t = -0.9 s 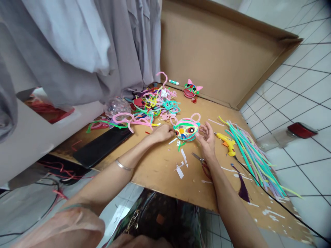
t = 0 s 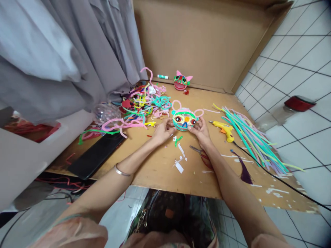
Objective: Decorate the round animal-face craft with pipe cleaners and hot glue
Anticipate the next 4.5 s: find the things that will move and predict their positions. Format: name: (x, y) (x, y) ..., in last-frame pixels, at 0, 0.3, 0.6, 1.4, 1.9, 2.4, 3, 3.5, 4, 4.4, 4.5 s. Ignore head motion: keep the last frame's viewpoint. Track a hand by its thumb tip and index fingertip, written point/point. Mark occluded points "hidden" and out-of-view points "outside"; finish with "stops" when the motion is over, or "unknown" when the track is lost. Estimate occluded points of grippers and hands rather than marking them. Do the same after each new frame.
left hand: (177, 129)/(174, 121) (180, 133)/(174, 131) (179, 129)/(177, 131) (174, 129)/(173, 125) (179, 125)/(181, 116) (175, 116)/(177, 117) (175, 117)/(176, 117) (183, 127)/(176, 113) stops
right hand: (187, 127)/(197, 113) (187, 127)/(196, 114) (184, 128)/(195, 116) (188, 128)/(199, 115) (189, 126)/(200, 115) (201, 117)/(199, 115) (197, 119)/(200, 112) (187, 125)/(202, 110) (187, 126)/(200, 110) (190, 125)/(199, 111) (190, 125)/(198, 113)

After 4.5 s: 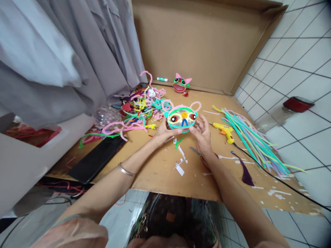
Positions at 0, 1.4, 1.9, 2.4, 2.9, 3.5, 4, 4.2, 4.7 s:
left hand: (183, 131)/(177, 116) (183, 128)/(176, 111) (190, 129)/(181, 116) (185, 133)/(180, 116) (185, 132)/(180, 118) (186, 131)/(176, 109) (168, 119)/(168, 118) (168, 118)/(168, 125) (176, 122)/(174, 120)
right hand: (190, 127)/(197, 115) (188, 129)/(191, 124) (193, 129)/(194, 127) (198, 129)/(199, 127) (194, 127)/(202, 118) (194, 127)/(202, 117) (207, 126)/(206, 125) (206, 127)/(203, 126) (243, 117)/(244, 118)

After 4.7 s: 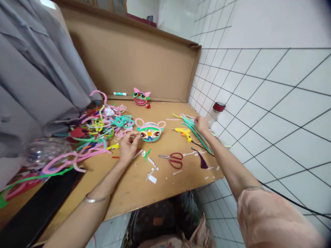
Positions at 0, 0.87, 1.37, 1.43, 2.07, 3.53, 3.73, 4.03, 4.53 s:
teal pipe cleaner: hidden hidden hidden hidden hidden hidden hidden (209, 125) (199, 123)
left hand: (140, 136)/(138, 135) (142, 136)/(143, 142) (142, 137)/(145, 141) (142, 137)/(145, 141) (143, 139)/(143, 143) stops
right hand: (193, 119)/(194, 120) (201, 128)/(199, 128) (201, 122)/(200, 122) (203, 121)/(201, 122) (207, 125)/(207, 124) (200, 137)/(200, 135) (204, 129)/(203, 127) (207, 124)/(207, 124) unknown

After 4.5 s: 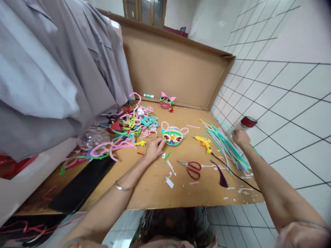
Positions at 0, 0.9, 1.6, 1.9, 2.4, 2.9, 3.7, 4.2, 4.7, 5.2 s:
teal pipe cleaner: (224, 136) (199, 127) (198, 126) (197, 120) (200, 121) (200, 114) (184, 99) stops
left hand: (166, 140)/(165, 145) (155, 129)/(157, 122) (165, 128)/(167, 127) (168, 126)/(170, 124) (161, 117)/(164, 118) (159, 110)/(160, 110) (180, 124)/(174, 125) (179, 127)/(175, 127) stops

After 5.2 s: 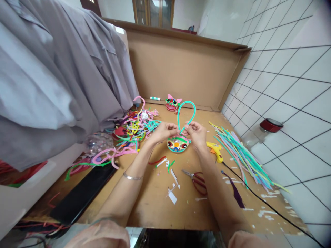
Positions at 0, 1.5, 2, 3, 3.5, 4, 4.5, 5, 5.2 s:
teal pipe cleaner: (189, 102) (189, 103) (189, 110) (193, 108) (191, 103) (188, 104) (183, 106) (197, 103) (199, 105)
left hand: (183, 133)/(177, 135) (185, 131)/(175, 136) (180, 133)/(176, 138) (180, 132)/(176, 136) (171, 125)/(171, 125) (167, 122)/(169, 124) (168, 123)/(169, 124) (179, 128)/(180, 128) (184, 135)/(184, 132)
right hand: (184, 125)/(185, 124) (181, 127)/(181, 130) (179, 131)/(180, 130) (179, 129)/(181, 129) (181, 126)/(181, 127) (180, 126)/(181, 127) (180, 128)/(182, 131) stops

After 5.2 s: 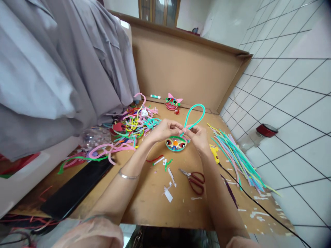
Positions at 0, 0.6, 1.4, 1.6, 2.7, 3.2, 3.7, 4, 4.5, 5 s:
teal pipe cleaner: (201, 105) (181, 91) (184, 100) (179, 98) (168, 99) (175, 101) (177, 100) (179, 101) (181, 103) (178, 104)
left hand: (184, 134)/(184, 132) (181, 125)/(180, 126) (184, 139)/(186, 133) (184, 138)/(182, 136) (180, 134)/(179, 134) (179, 137)/(182, 137) (178, 136)/(179, 138) (178, 136)/(180, 137) (177, 138)/(180, 138) (181, 139)/(181, 137)
right hand: (181, 128)/(183, 129) (183, 131)/(182, 132) (181, 139)/(182, 141) (180, 139)/(181, 141) (178, 136)/(179, 141) (178, 138)/(179, 143) (177, 139)/(179, 143) (179, 140)/(179, 144) stops

